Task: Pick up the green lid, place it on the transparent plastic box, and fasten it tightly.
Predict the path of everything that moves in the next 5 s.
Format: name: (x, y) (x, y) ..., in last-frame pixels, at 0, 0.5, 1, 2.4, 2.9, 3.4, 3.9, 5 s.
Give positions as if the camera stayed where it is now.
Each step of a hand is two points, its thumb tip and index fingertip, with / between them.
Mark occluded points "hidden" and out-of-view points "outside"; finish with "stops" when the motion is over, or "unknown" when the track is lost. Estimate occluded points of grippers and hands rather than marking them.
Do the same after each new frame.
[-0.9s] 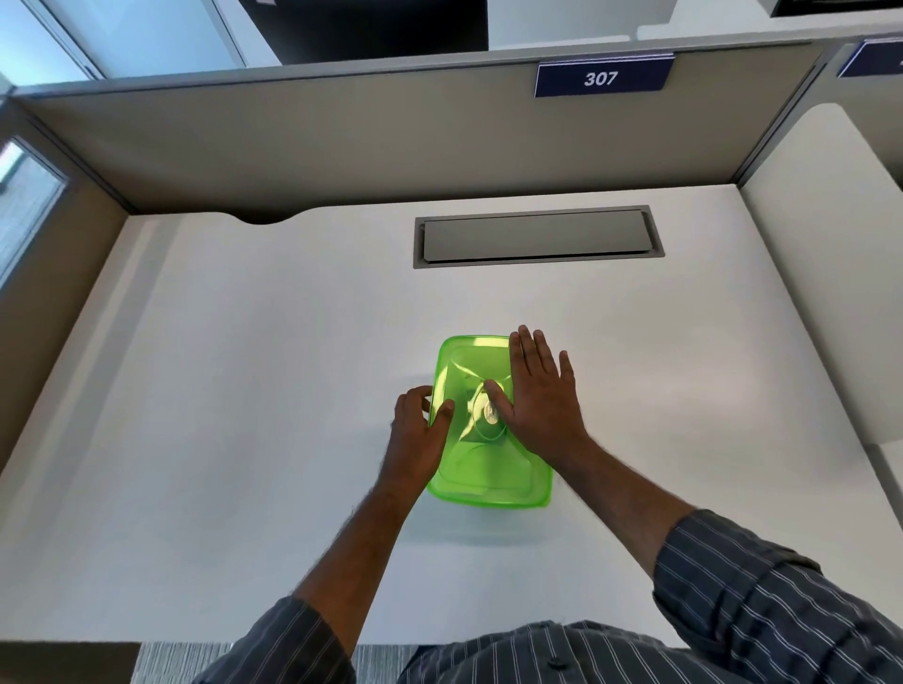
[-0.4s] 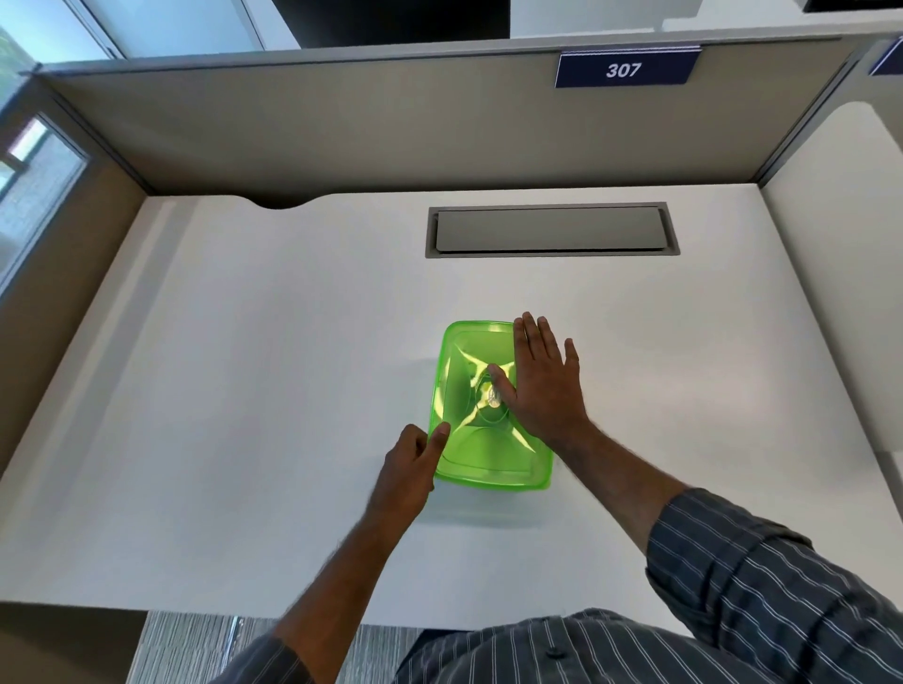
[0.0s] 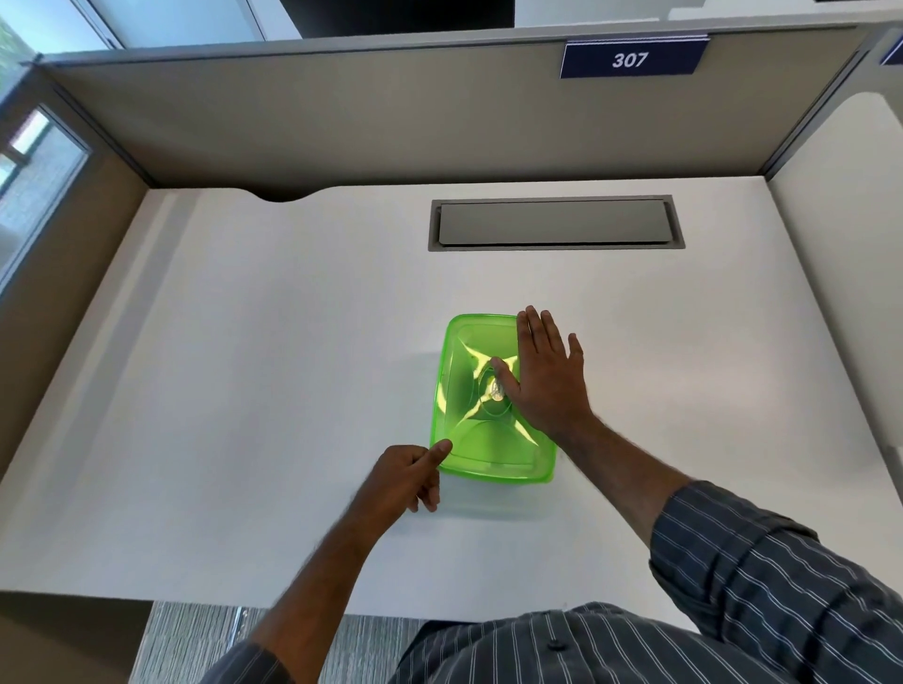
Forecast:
clear plastic box with green lid: (495, 398) (495, 398) (494, 398) (497, 398) (498, 397) (501, 397) (510, 400) (501, 446)
left hand: (449, 441)/(436, 484) (448, 446)/(439, 483) (448, 446)/(437, 484) (556, 426)/(565, 404) (558, 427)/(559, 415) (558, 402)/(559, 362) (514, 356)/(484, 315) (429, 440)/(412, 431)
right hand: (499, 360)/(529, 319) (499, 360)/(528, 320) (500, 361)/(526, 321) (530, 461)/(546, 493) (532, 462)/(551, 490) (540, 461)/(561, 488) (575, 436)/(592, 456) (577, 436)/(586, 444)

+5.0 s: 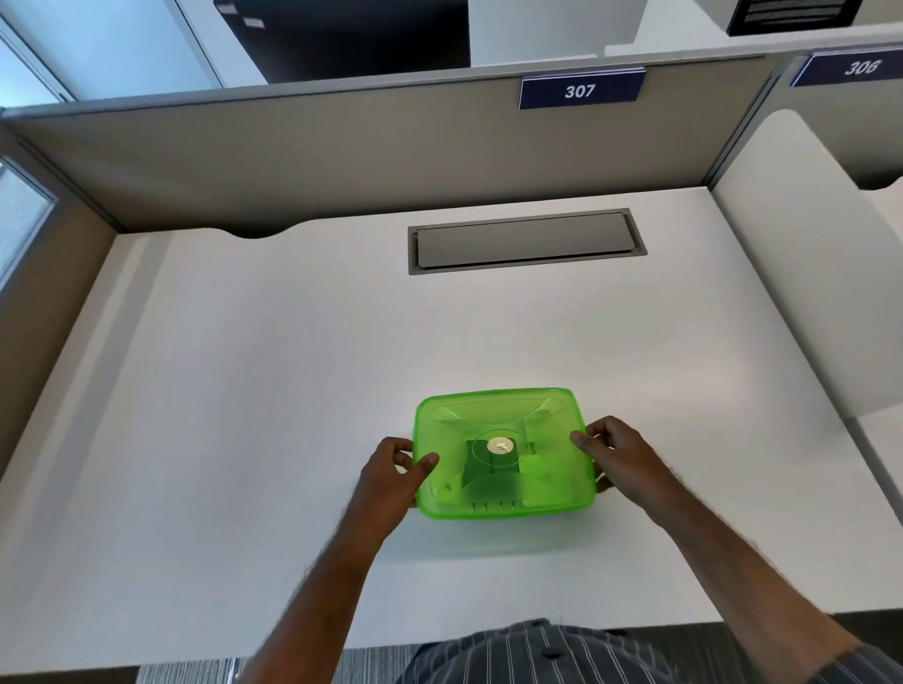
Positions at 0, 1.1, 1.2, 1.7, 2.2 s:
clear plastic box with green lid: (502, 454) (502, 377) (497, 363) (484, 318) (476, 283)
left hand: (432, 456)/(413, 450) (435, 379)/(420, 376) (433, 368)/(418, 365) (425, 320)/(410, 320) (419, 282)/(406, 285)
right hand: (574, 436)/(583, 443) (567, 361)/(579, 368) (562, 351)/(573, 356) (546, 306)/(554, 310) (535, 272)/(544, 275)

